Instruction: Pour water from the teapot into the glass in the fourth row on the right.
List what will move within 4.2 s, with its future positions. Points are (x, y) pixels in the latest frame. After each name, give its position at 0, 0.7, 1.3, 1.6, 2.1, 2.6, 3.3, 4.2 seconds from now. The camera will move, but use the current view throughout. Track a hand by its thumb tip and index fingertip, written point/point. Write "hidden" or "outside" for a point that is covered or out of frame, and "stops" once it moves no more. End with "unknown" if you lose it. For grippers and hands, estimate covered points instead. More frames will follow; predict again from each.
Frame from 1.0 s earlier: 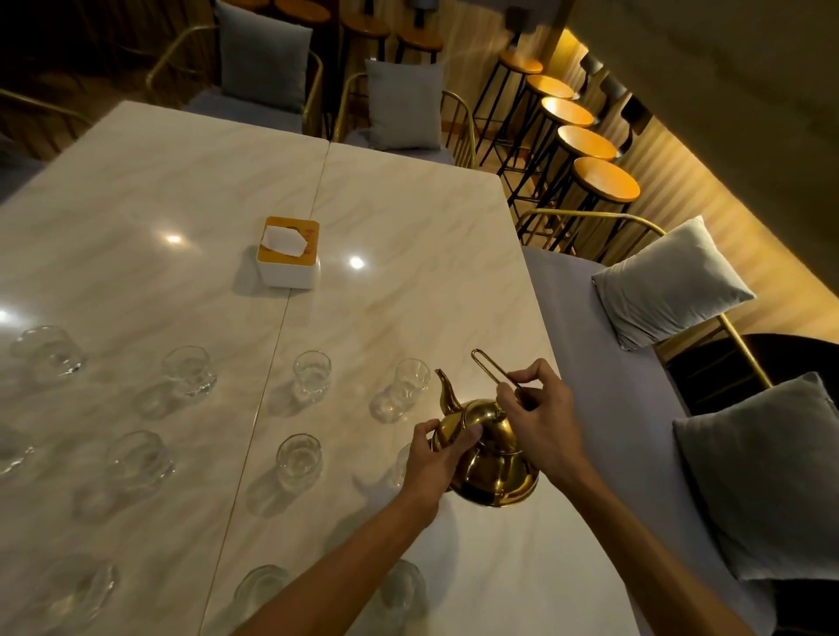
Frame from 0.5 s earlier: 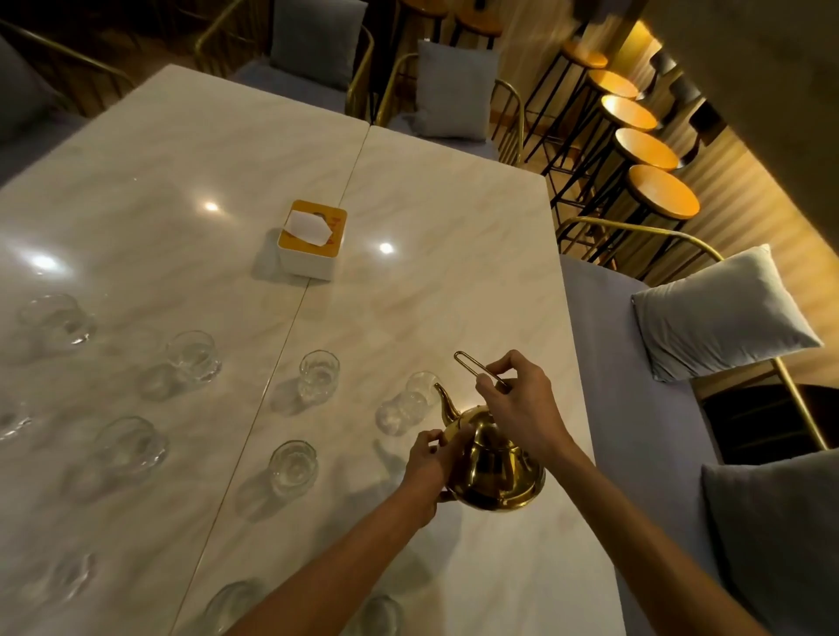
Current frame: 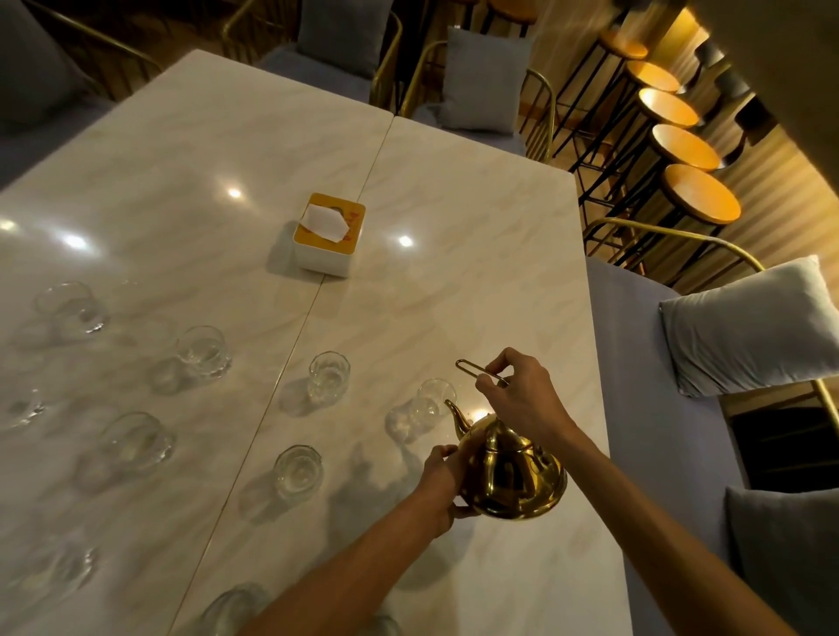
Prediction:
gold metal teapot: (511, 471) (518, 454) (528, 447) (531, 448) (539, 444) (524, 445) (517, 449) (521, 487)
left hand: (483, 434)/(469, 449) (486, 418)/(487, 445) (493, 414)/(497, 436) (495, 415)/(500, 436) (500, 411)/(506, 430) (491, 415)/(498, 433) (487, 417)/(492, 436) (514, 448)/(472, 425)
right hand: (479, 374)/(486, 369) (467, 360)/(477, 358) (463, 356)/(473, 351) (465, 357)/(475, 353) (467, 353)/(477, 348) (459, 357)/(468, 353) (458, 362)/(466, 356) (544, 408)/(555, 404)

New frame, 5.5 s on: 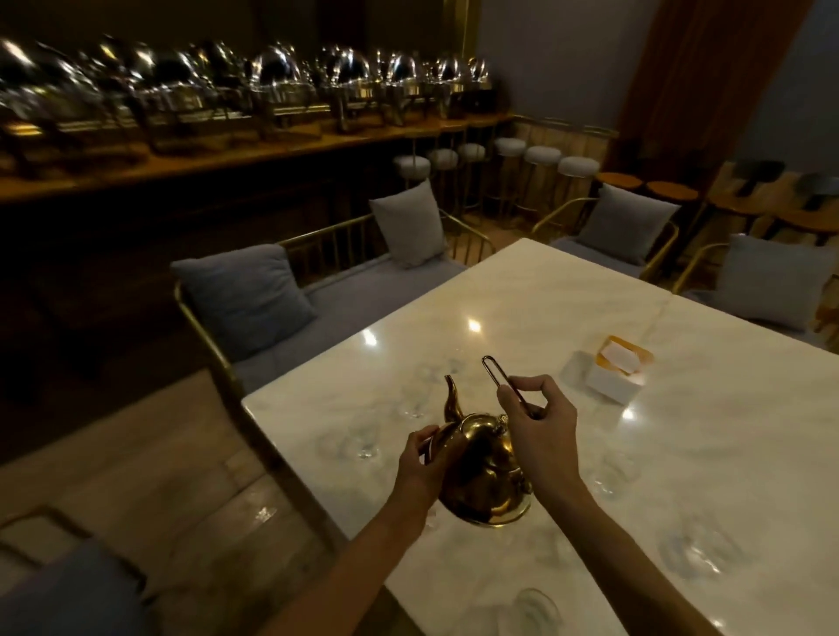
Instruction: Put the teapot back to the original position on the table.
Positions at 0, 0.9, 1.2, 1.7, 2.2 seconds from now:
gold metal teapot: (482, 471) (315, 365) (318, 357) (327, 353) (326, 341)
left hand: (473, 438)/(450, 426) (317, 349)/(311, 350) (323, 347)/(319, 348) (337, 352)/(342, 351) (337, 345)/(346, 342)
right hand: (508, 388)/(513, 384) (335, 318)/(341, 313) (339, 316)/(346, 310) (349, 327)/(352, 320) (343, 324)/(349, 321)

